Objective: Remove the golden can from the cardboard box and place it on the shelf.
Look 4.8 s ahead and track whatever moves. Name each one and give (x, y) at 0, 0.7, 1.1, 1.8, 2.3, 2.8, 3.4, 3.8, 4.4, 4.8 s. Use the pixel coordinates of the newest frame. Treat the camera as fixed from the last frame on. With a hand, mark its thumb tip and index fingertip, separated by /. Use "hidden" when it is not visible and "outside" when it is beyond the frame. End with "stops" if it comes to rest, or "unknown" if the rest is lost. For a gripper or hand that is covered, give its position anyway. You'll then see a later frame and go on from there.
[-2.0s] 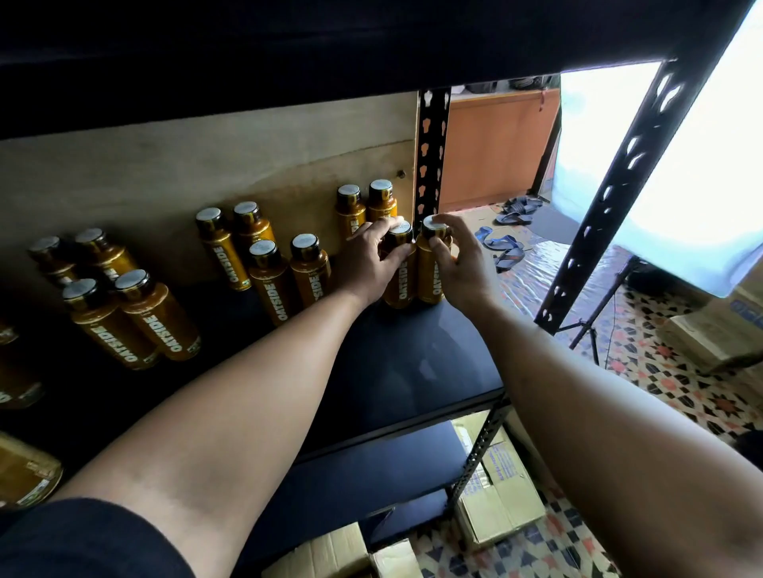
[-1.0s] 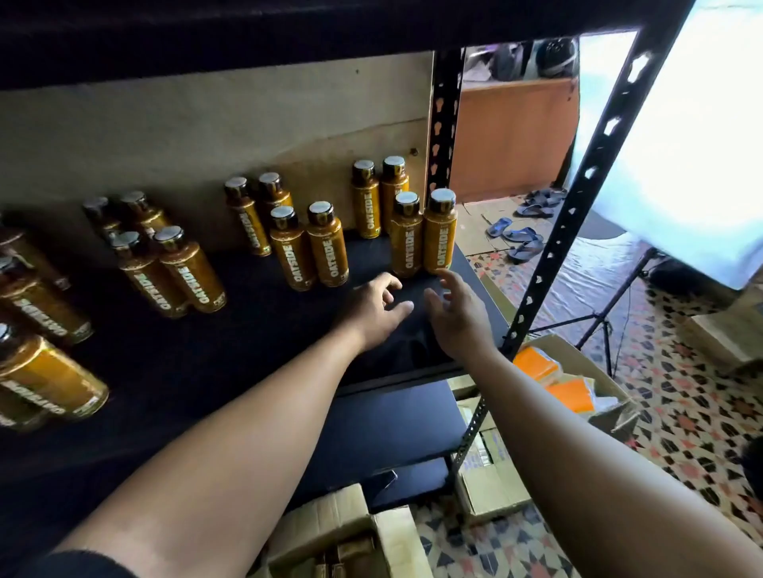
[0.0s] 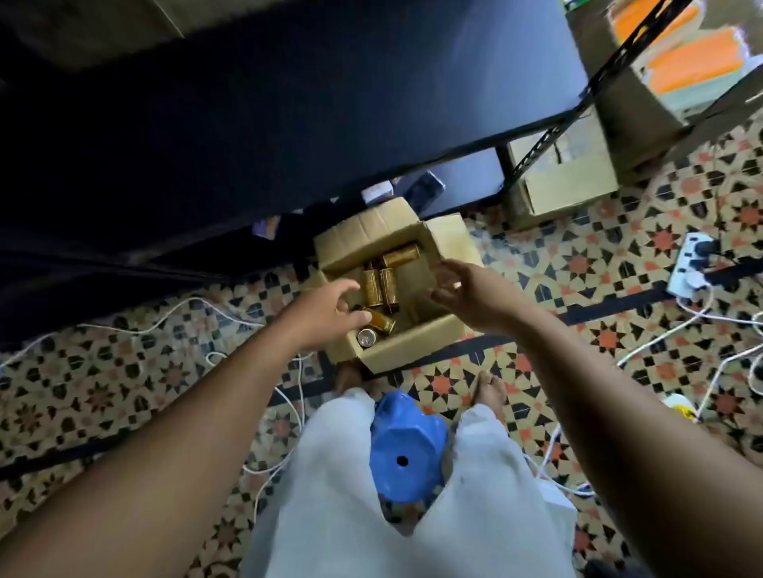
golden Oatside bottle: (372, 285) (372, 285) (375, 282) (378, 282) (417, 250) hidden hidden hidden hidden hidden
golden Oatside bottle: (399, 256) (399, 256) (394, 258) (401, 269) (443, 249) hidden hidden hidden hidden hidden
left hand: (373, 315)/(363, 285) (379, 282)/(371, 272) (378, 277)/(365, 262) (383, 284)/(364, 263) (411, 264)/(378, 212) unknown
right hand: (430, 294)/(430, 271) (395, 283)/(399, 275) (401, 270)/(399, 248) (399, 280)/(407, 261) (435, 270)/(457, 200) unknown

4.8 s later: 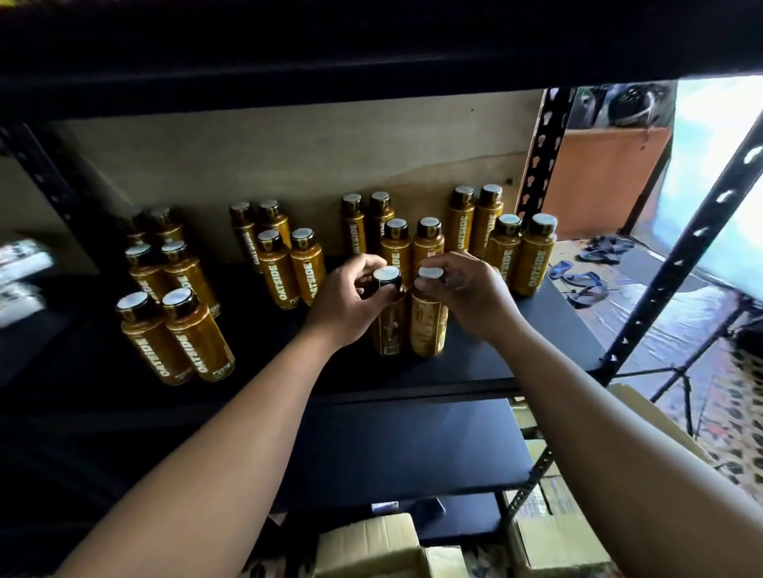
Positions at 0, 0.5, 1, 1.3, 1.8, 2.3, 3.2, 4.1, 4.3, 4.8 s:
golden Oatside bottle: (389, 313) (389, 313) (386, 313) (386, 312) (386, 312) (386, 312) (385, 312) (402, 310) (415, 309) (449, 305)
golden Oatside bottle: (428, 313) (424, 311) (424, 311) (424, 311) (423, 310) (422, 310) (421, 310) (438, 310) (453, 308) (485, 305)
left hand: (399, 284)/(389, 264) (401, 281)/(395, 267) (400, 282)/(392, 269) (394, 282)/(392, 267) (394, 282)/(392, 268) (394, 282)/(391, 268) (393, 283)/(391, 267) (411, 286)/(406, 267) (425, 286)/(422, 268) (460, 283)/(456, 266)
right hand: (418, 281)/(419, 264) (415, 282)/(423, 267) (413, 283)/(425, 268) (415, 282)/(429, 268) (423, 284)/(422, 260) (425, 280)/(414, 256) (415, 283)/(411, 260) (433, 287)/(433, 261) (448, 287)/(451, 264) (484, 286)/(486, 264)

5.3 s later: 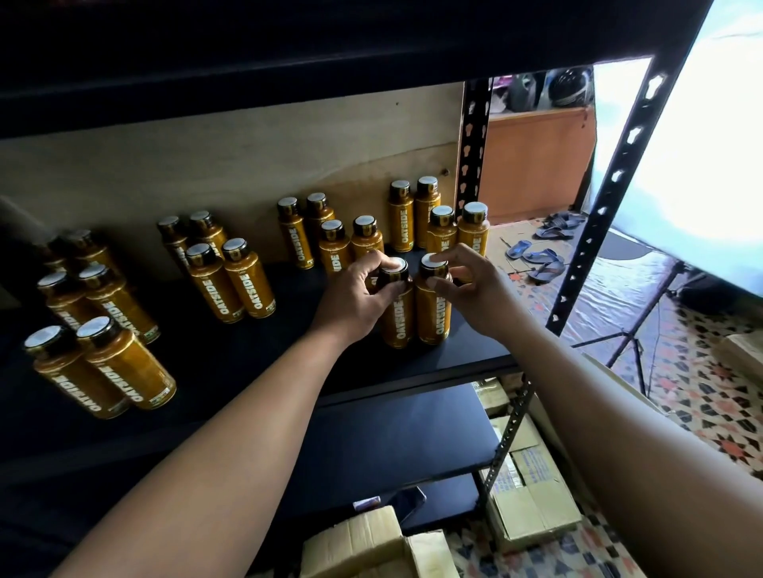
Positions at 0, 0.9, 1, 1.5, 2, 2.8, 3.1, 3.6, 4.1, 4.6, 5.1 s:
left hand: (405, 282)/(398, 266) (405, 282)/(400, 267) (405, 282)/(400, 266) (405, 283)/(402, 267) (407, 283)/(402, 267) (410, 290)/(395, 258) (389, 346)/(365, 313) (348, 527)/(350, 489) outside outside outside
right hand: (427, 279)/(429, 259) (430, 282)/(431, 260) (431, 282)/(432, 261) (432, 281)/(433, 261) (433, 283)/(434, 264) (431, 293)/(431, 259) (451, 318)/(473, 276) (381, 486)/(391, 472) outside outside outside

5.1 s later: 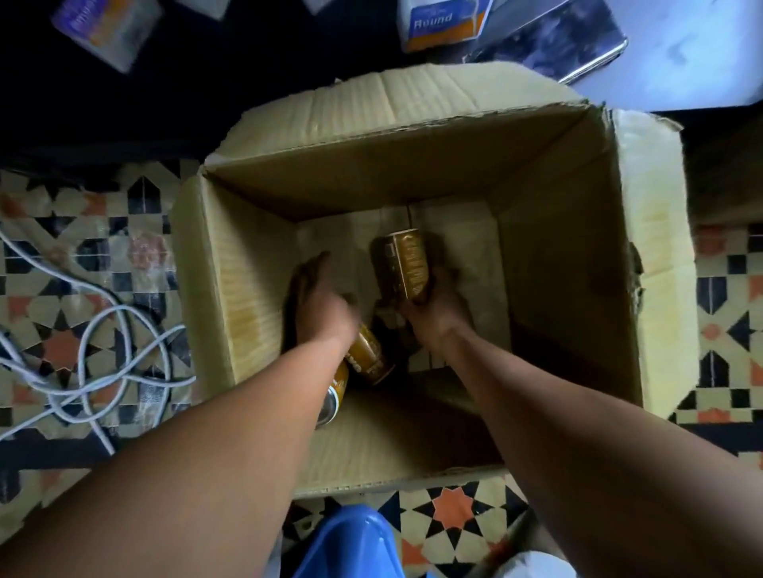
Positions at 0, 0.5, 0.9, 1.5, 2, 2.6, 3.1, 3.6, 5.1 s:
golden Oatside bottle: (361, 349) (366, 323) hidden hidden hidden hidden hidden hidden hidden
golden Oatside bottle: (409, 267) (448, 260) hidden hidden hidden hidden hidden hidden hidden
left hand: (350, 293)/(323, 247) (369, 290)/(343, 259) unknown
right hand: (394, 298)/(418, 267) (461, 281)/(483, 240) unknown

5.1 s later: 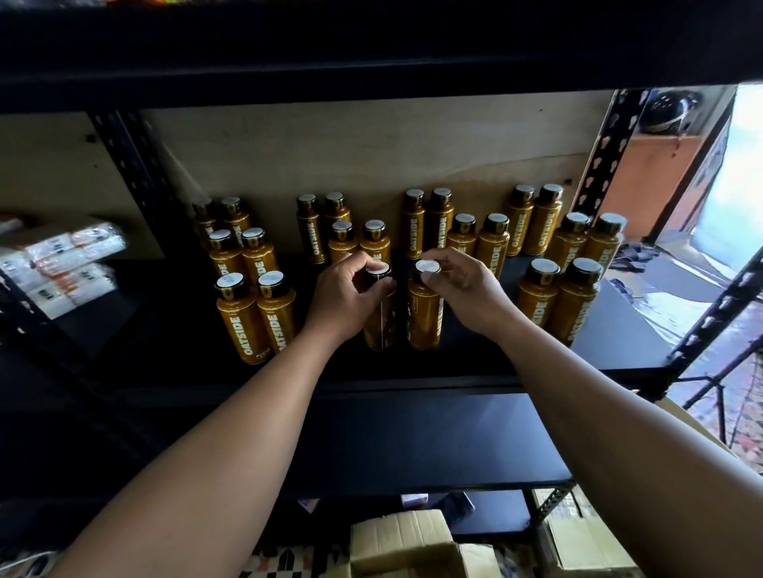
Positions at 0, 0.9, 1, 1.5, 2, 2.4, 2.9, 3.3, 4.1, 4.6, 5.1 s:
left hand: (391, 277)/(384, 267) (395, 298)/(386, 262) (397, 298)/(386, 262) (396, 301)/(385, 259) (393, 299)/(380, 245) (389, 298)/(385, 248) (386, 300)/(385, 252) stops
right hand: (424, 274)/(419, 257) (427, 301)/(420, 257) (425, 301)/(421, 256) (425, 296)/(418, 252) (424, 300)/(416, 253) (420, 299)/(417, 250) (422, 306)/(419, 252) (421, 300)/(421, 254) (409, 294)/(415, 248) (417, 295)/(414, 250) (409, 298)/(420, 251)

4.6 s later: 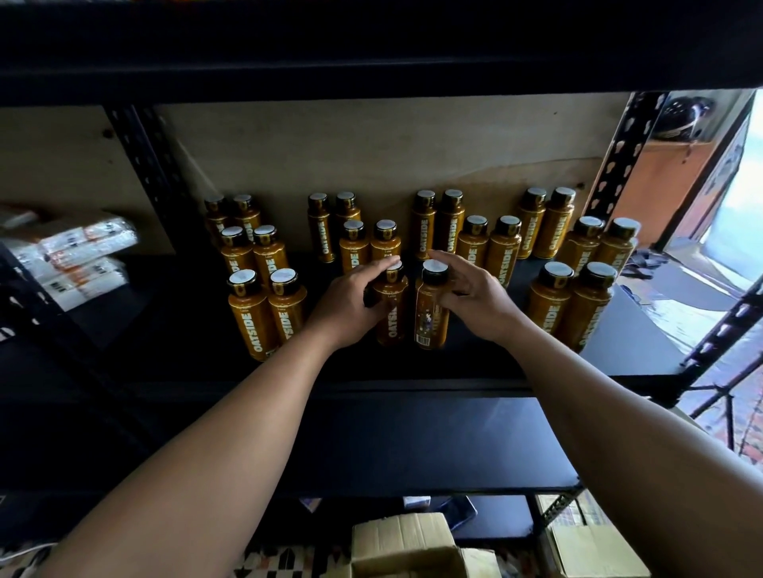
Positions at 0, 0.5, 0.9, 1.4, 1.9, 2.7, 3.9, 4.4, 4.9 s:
left hand: (392, 298)/(396, 252) (392, 299)/(396, 252) (392, 299)/(397, 253) (396, 301)/(395, 252) (402, 304)/(403, 255) (404, 305)/(405, 256) (399, 309)/(401, 259) (402, 318)/(392, 250) (399, 379)/(383, 358)
right hand: (429, 296)/(426, 250) (421, 299)/(432, 251) (435, 300)/(437, 253) (431, 307)/(433, 255) (436, 309)/(440, 260) (440, 313)/(445, 259) (439, 318)/(443, 262) (439, 321)/(452, 254) (456, 375)/(464, 345)

